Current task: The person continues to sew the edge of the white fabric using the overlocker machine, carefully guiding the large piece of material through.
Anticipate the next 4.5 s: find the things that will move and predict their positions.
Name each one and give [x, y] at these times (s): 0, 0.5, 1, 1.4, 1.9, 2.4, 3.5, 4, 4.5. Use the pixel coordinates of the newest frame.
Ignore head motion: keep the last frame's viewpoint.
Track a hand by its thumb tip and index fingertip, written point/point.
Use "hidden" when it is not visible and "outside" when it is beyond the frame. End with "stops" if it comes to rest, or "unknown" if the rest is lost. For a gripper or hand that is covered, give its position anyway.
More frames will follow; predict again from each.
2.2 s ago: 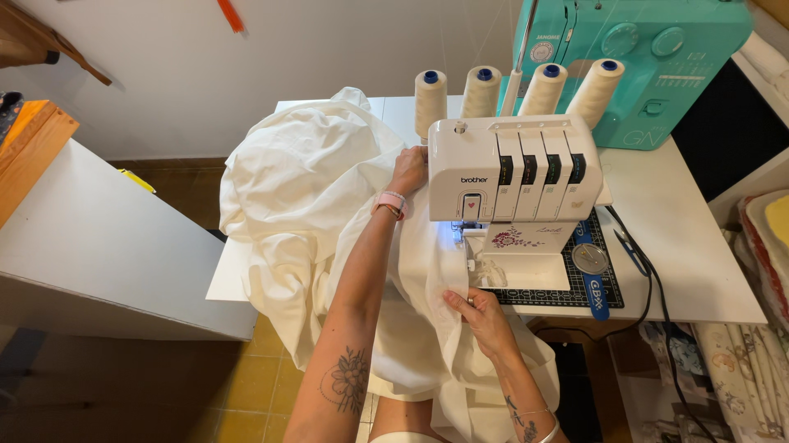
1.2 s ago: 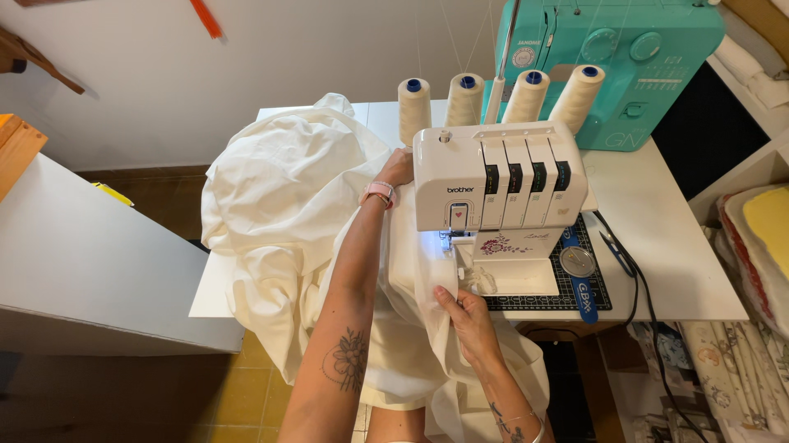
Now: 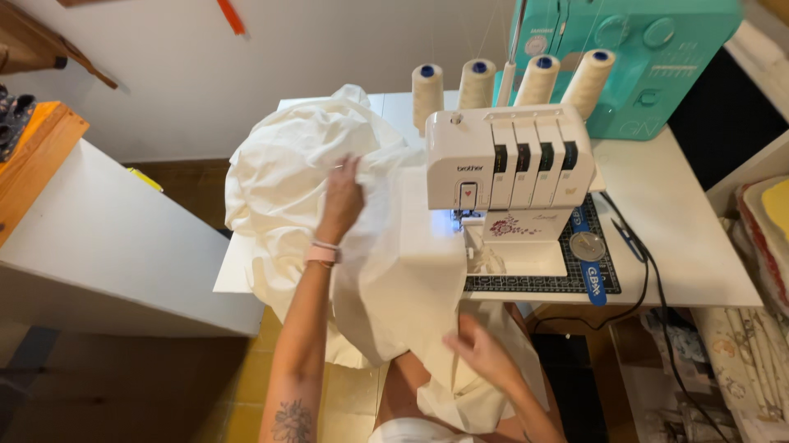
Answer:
large white fabric: [357, 240] [343, 225] [346, 218] [347, 216] [344, 211] [344, 210] [353, 222] [361, 230] [374, 236]
left hand: [353, 185]/[361, 157] [443, 155]/[440, 167] [443, 149]/[437, 161] [443, 143]/[436, 152] [447, 134]/[444, 134] [453, 130]/[447, 123] [348, 246]/[346, 251] [294, 199]/[287, 197] [353, 194]/[354, 166]
right hand: [445, 343]/[446, 325] [457, 283]/[448, 284] [465, 276]/[463, 286] [464, 261]/[467, 276] [459, 252]/[453, 266] [455, 266]/[446, 266] [455, 306]/[461, 301] [481, 329]/[475, 302] [469, 300]/[478, 290]

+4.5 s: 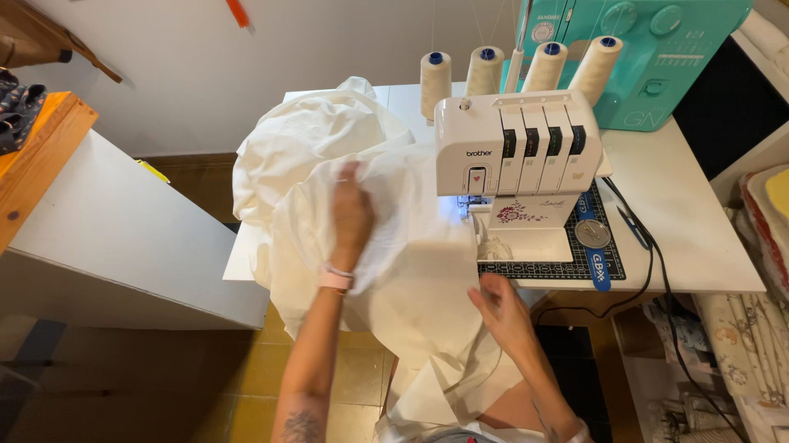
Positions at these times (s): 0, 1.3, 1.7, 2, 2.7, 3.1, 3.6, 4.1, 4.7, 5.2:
large white fabric: [376, 234] [351, 218] [349, 215] [349, 213] [349, 211] [349, 212] [354, 216] [365, 232] [355, 222] [354, 221]
left hand: [355, 193]/[355, 165] [441, 145]/[441, 155] [442, 142]/[437, 151] [445, 133]/[437, 141] [444, 131]/[443, 128] [447, 123]/[442, 117] [396, 167]/[375, 159] [323, 158]/[326, 147] [455, 154]/[449, 156] [447, 144]/[441, 151]
right hand: [469, 295]/[478, 285] [462, 278]/[451, 275] [460, 265]/[449, 263] [461, 254]/[452, 262] [459, 241]/[455, 253] [460, 245]/[452, 252] [456, 332]/[457, 345] [457, 344]/[447, 343] [459, 341]/[450, 343] [463, 332]/[457, 339]

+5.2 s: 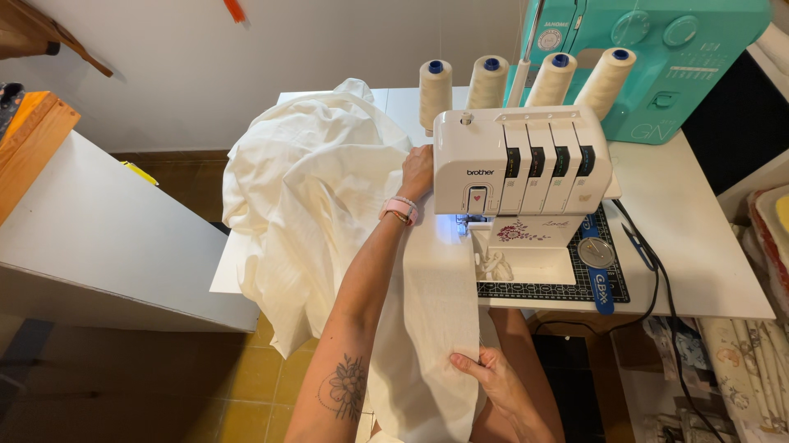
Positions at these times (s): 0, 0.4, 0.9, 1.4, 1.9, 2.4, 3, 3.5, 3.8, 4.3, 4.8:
large white fabric: [343, 236] [341, 232] [339, 228] [339, 225] [341, 220] [340, 216] [346, 233] [346, 229] [345, 228] stops
left hand: [441, 156]/[435, 163] [440, 152]/[432, 160] [443, 146]/[438, 152] [441, 137]/[438, 136] [444, 130]/[437, 127] [436, 146]/[442, 138] [449, 207]/[453, 180] [453, 197]/[448, 173] [444, 174]/[443, 172] [437, 164]/[435, 168] [435, 155]/[433, 158]
right hand: [451, 358]/[445, 364] [448, 342]/[439, 344] [444, 322]/[436, 325] [446, 306]/[436, 302] [445, 290]/[436, 286] [440, 295]/[432, 290] [447, 349]/[432, 353] [448, 336]/[435, 339] [446, 329]/[432, 328] [446, 317]/[431, 312] [446, 302]/[433, 292]

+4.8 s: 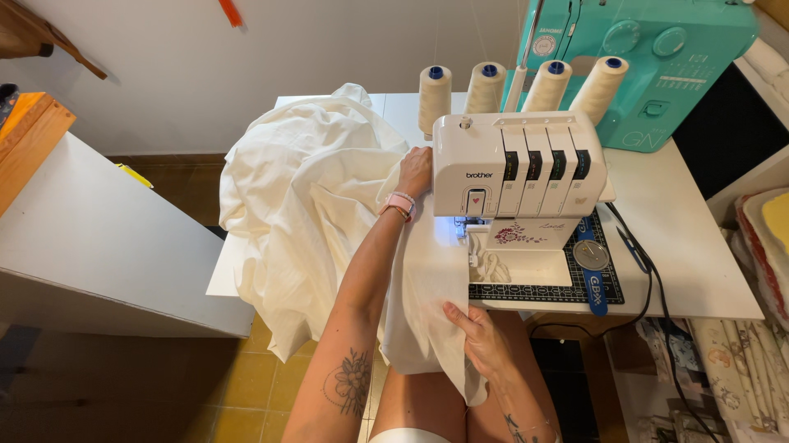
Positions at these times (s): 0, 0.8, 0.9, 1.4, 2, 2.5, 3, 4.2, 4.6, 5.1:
left hand: [433, 159]/[431, 163] [449, 243]/[451, 226] [447, 241]/[449, 222] [446, 239]/[444, 216] [439, 225]/[444, 208] [440, 215]/[448, 188] [444, 205]/[444, 178] [442, 186]/[449, 156] [450, 242]/[450, 220] [453, 240]/[451, 206]
right hand: [446, 305]/[433, 296] [450, 373]/[432, 362] [450, 373]/[433, 359] [448, 367]/[430, 358] [449, 356]/[431, 351] [452, 346]/[436, 337] [452, 340]/[436, 329] [449, 355]/[435, 348] [460, 372]/[440, 368] [461, 368]/[443, 367]

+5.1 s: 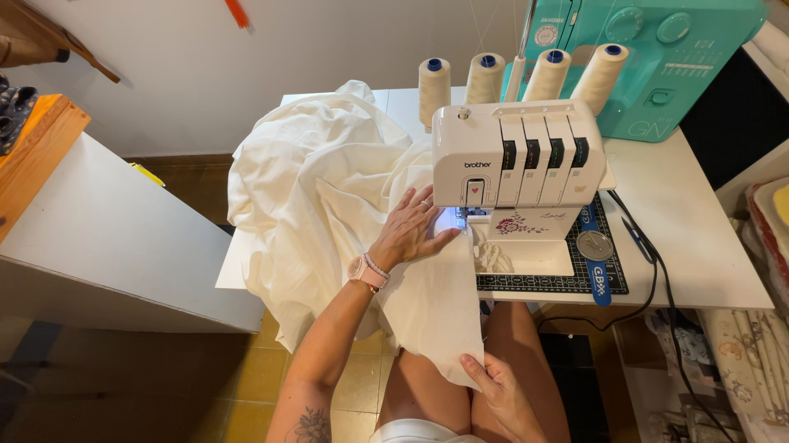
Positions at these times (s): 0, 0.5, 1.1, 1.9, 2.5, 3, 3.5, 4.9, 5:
left hand: [457, 230]/[455, 197] [440, 213]/[453, 184] [445, 200]/[451, 174] [442, 174]/[449, 168] [442, 160]/[437, 167] [449, 157]/[441, 164] [446, 147]/[443, 149] [447, 244]/[454, 225] [453, 236]/[457, 224]
right hand: [466, 358]/[448, 357] [460, 348]/[443, 344] [456, 337]/[443, 330] [452, 333]/[442, 322] [458, 325]/[446, 319] [454, 340]/[446, 333] [451, 349]/[441, 341] [455, 349]/[447, 338] [455, 324]/[460, 311]

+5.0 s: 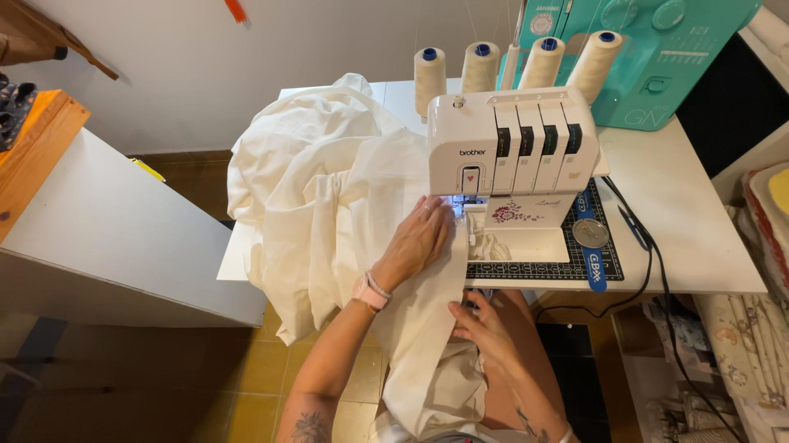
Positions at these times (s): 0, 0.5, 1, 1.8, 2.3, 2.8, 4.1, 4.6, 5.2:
left hand: [449, 222]/[453, 211] [448, 210]/[439, 208] [442, 199]/[451, 177] [443, 191]/[450, 160] [442, 178]/[445, 156] [440, 175]/[444, 159] [435, 155]/[440, 157] [435, 145]/[435, 146] [419, 211]/[419, 173]
right hand: [452, 309]/[458, 297] [449, 316]/[436, 310] [454, 314]/[452, 325] [460, 300]/[452, 309] [457, 289]/[448, 297] [458, 280]/[447, 282] [459, 247]/[451, 247] [462, 240]/[454, 246] [460, 271]/[456, 266]

